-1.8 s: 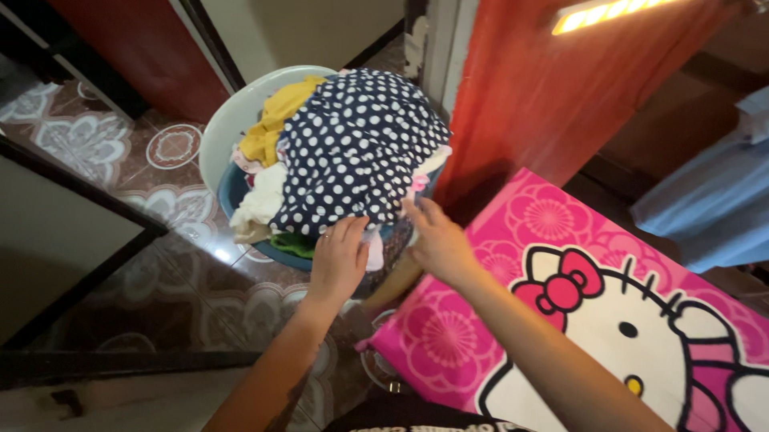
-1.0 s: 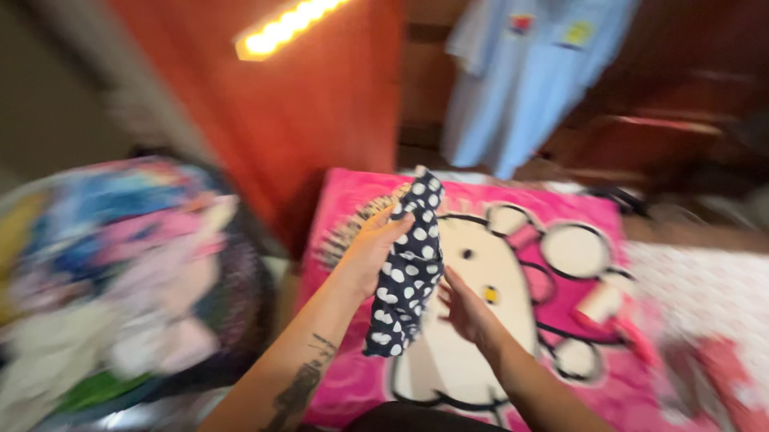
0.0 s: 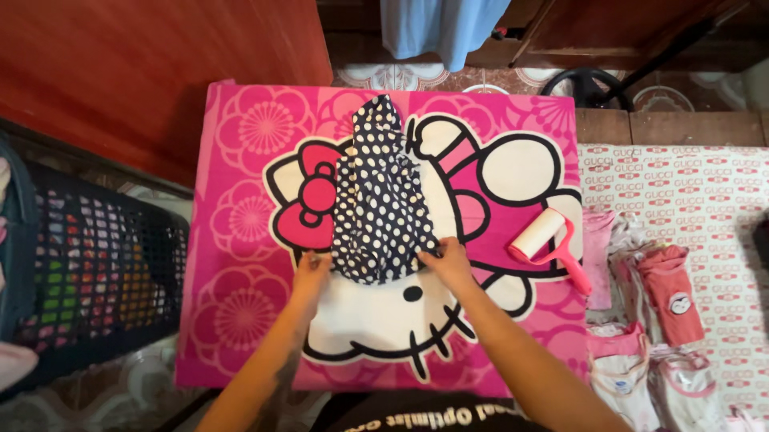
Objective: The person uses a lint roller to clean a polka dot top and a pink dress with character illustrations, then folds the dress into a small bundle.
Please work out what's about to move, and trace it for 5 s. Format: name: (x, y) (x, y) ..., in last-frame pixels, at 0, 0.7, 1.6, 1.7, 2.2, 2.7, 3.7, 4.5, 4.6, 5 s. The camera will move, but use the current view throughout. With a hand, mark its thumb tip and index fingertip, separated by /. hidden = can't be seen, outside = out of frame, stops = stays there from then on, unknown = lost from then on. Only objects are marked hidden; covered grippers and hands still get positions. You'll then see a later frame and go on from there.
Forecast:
navy polka dot garment: (380, 202) (404, 208) (377, 236) stops
pink lint roller: (548, 242) (548, 242) (540, 242) (537, 241) (504, 241) (359, 270) (462, 276) (404, 308) (425, 304) (424, 247)
left hand: (327, 258)/(314, 251) (329, 220)/(332, 191) (345, 299)/(354, 275) (354, 300)/(359, 274) (348, 307)/(346, 263) (328, 294)/(339, 263) (356, 329)/(364, 312) (372, 332)/(372, 274) (370, 331)/(371, 275) (370, 296)/(365, 260)
right hand: (422, 258)/(440, 247) (476, 227)/(470, 190) (536, 270)/(565, 243) (539, 272)/(565, 244) (520, 259)/(528, 243) (372, 278)/(372, 261) (476, 289)/(468, 259) (416, 318)/(415, 304) (434, 313)/(429, 296) (438, 253)/(440, 236)

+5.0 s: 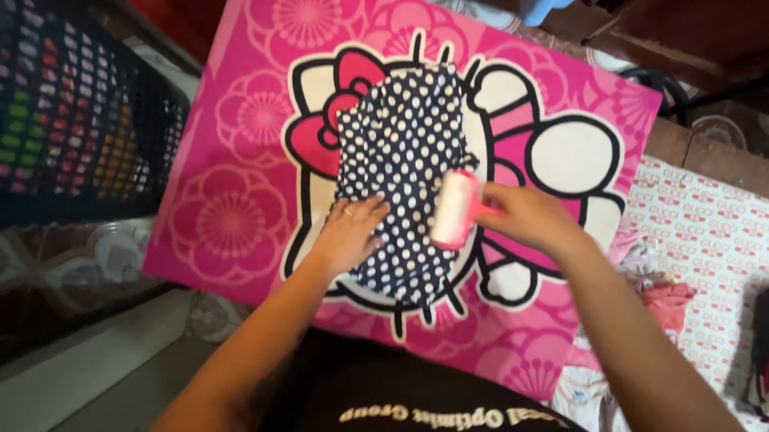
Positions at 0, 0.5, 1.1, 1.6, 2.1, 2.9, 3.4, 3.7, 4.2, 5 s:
pink lint roller: (458, 210) (420, 175) (489, 167) (399, 87) (411, 124) (435, 46) (360, 78) (388, 157) (421, 192) (501, 232)
left hand: (381, 243)/(388, 204) (367, 213)/(364, 152) (380, 182)/(383, 145) (388, 198)/(361, 130) (391, 197)/(362, 130) (388, 201)/(359, 133) (377, 232)/(382, 194) (369, 227)/(368, 186) (365, 231)/(365, 182) (356, 228)/(341, 182)
right hand: (478, 221)/(484, 204) (434, 182)/(434, 170) (509, 175)/(516, 173) (400, 100)/(402, 97) (415, 137)/(420, 133) (433, 58)/(440, 57) (363, 86)/(373, 83) (399, 160)/(414, 147) (440, 207)/(444, 194) (498, 270)/(502, 260)

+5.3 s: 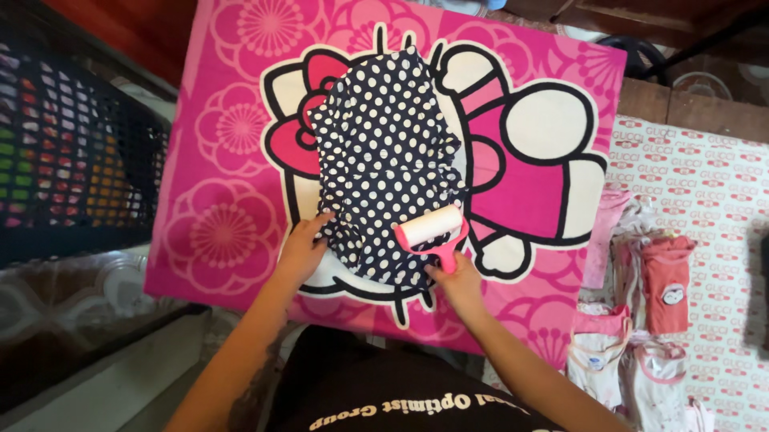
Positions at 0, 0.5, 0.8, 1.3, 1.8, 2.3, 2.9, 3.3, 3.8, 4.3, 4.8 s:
navy polka dot garment: (388, 168) (392, 177) (426, 199) (454, 243) (434, 169) stops
pink lint roller: (433, 233) (439, 233) (567, 231) (599, 114) (430, 215) (394, 225) (429, 238) (469, 251) (432, 192) (477, 204) (484, 161)
left hand: (323, 242)/(330, 215) (326, 232)/(338, 220) (360, 221)/(364, 209) (384, 161)/(388, 158) (373, 220)/(345, 207) (367, 228)/(373, 200) (365, 230)/(377, 195) (366, 232)/(372, 194) (403, 217)/(405, 175) (400, 220)/(403, 177) (420, 235)/(438, 200)
right hand: (429, 270)/(438, 263) (428, 272)/(439, 256) (541, 273)/(534, 253) (566, 164)/(571, 135) (447, 227)/(452, 232) (404, 234)/(417, 233) (436, 246)/(445, 243) (481, 262)/(485, 259) (440, 203)/(446, 192) (493, 213)/(495, 211) (491, 182)/(488, 176)

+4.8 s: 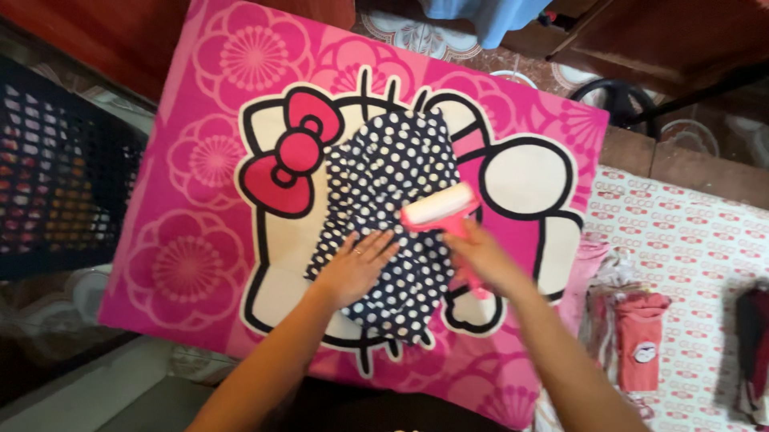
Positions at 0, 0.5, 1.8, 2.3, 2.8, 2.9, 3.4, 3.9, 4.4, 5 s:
navy polka dot garment: (390, 218) (390, 218) (390, 218) (390, 218) (390, 218) (390, 218) (383, 210) (365, 232) (348, 230) (348, 233)
pink lint roller: (441, 212) (381, 103) (409, 176) (430, 129) (505, 233) stops
left hand: (374, 278)/(395, 244) (381, 272)/(391, 241) (375, 281)/(397, 236) (356, 251)/(384, 231) (308, 235)/(344, 228) (307, 238)/(344, 230) (320, 239)/(339, 230) (294, 237)/(308, 245) (295, 252)/(279, 223) (303, 250)/(271, 239)
right hand: (445, 236)/(446, 227) (386, 122)/(387, 130) (416, 189)/(415, 202) (422, 169)/(443, 166) (469, 283)/(477, 264) (427, 307)/(411, 285) (432, 293)/(413, 281) (414, 214)/(404, 222) (395, 248)/(410, 219) (389, 260)/(413, 241)

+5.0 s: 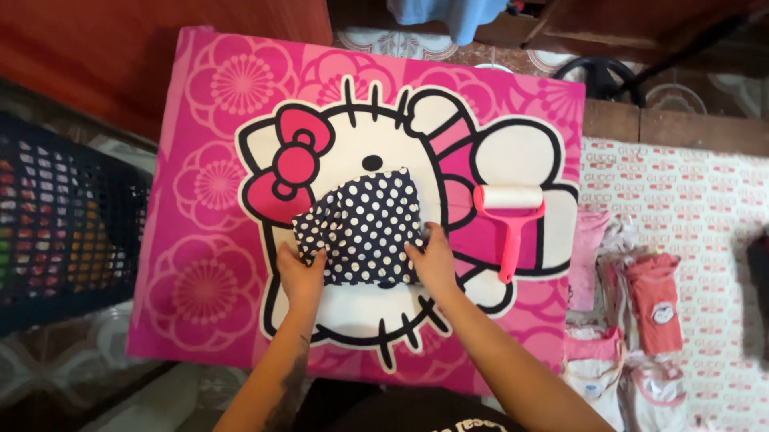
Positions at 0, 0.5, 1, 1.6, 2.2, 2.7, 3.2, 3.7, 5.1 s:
navy polka dot garment: (363, 230) (437, 276) outside outside hidden hidden hidden hidden hidden
pink Elsa print dress: hidden hidden hidden hidden hidden outside outside outside (361, 317)
left hand: (323, 253)/(291, 248) (392, 271)/(381, 214) (535, 422)/(581, 422) outside (521, 401)/(526, 354) (295, 348)/(286, 320) outside outside (226, 335)/(271, 307)
right hand: (407, 248)/(427, 227) (475, 335)/(494, 304) outside outside outside/(577, 399) (377, 369)/(364, 324) (181, 376)/(156, 344) outside (438, 371)/(441, 273)

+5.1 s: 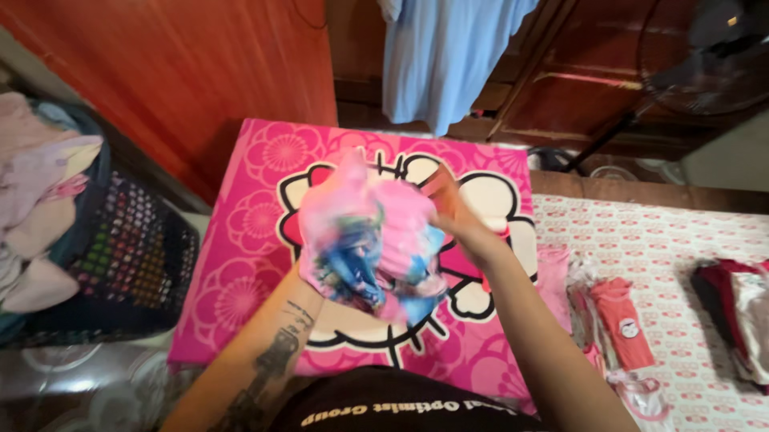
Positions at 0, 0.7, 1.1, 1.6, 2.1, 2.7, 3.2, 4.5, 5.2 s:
pink lint roller: (487, 278) (487, 278) (487, 278) (487, 278) (487, 278) (487, 278) (487, 278) (551, 278) (501, 286)
pink Elsa print dress: (367, 246) (382, 226) (376, 210) (376, 223) (377, 191) (373, 214) (369, 251) (379, 254) (382, 240)
left hand: (296, 165)/(320, 163) (270, 197)/(289, 185) (240, 254)/(251, 244) (241, 271)/(249, 272) (243, 182)/(245, 177) (214, 225)/(227, 224) (231, 282)/(218, 264) (341, 299)/(327, 262) (242, 265)/(252, 266)
right hand: (425, 216)/(424, 170) (530, 145)/(530, 134) (416, 268)/(427, 238) (460, 270)/(465, 272) (518, 170)/(514, 167) (508, 298)/(500, 299) (501, 306)/(499, 304) (537, 296)/(538, 295) (496, 305)/(494, 295)

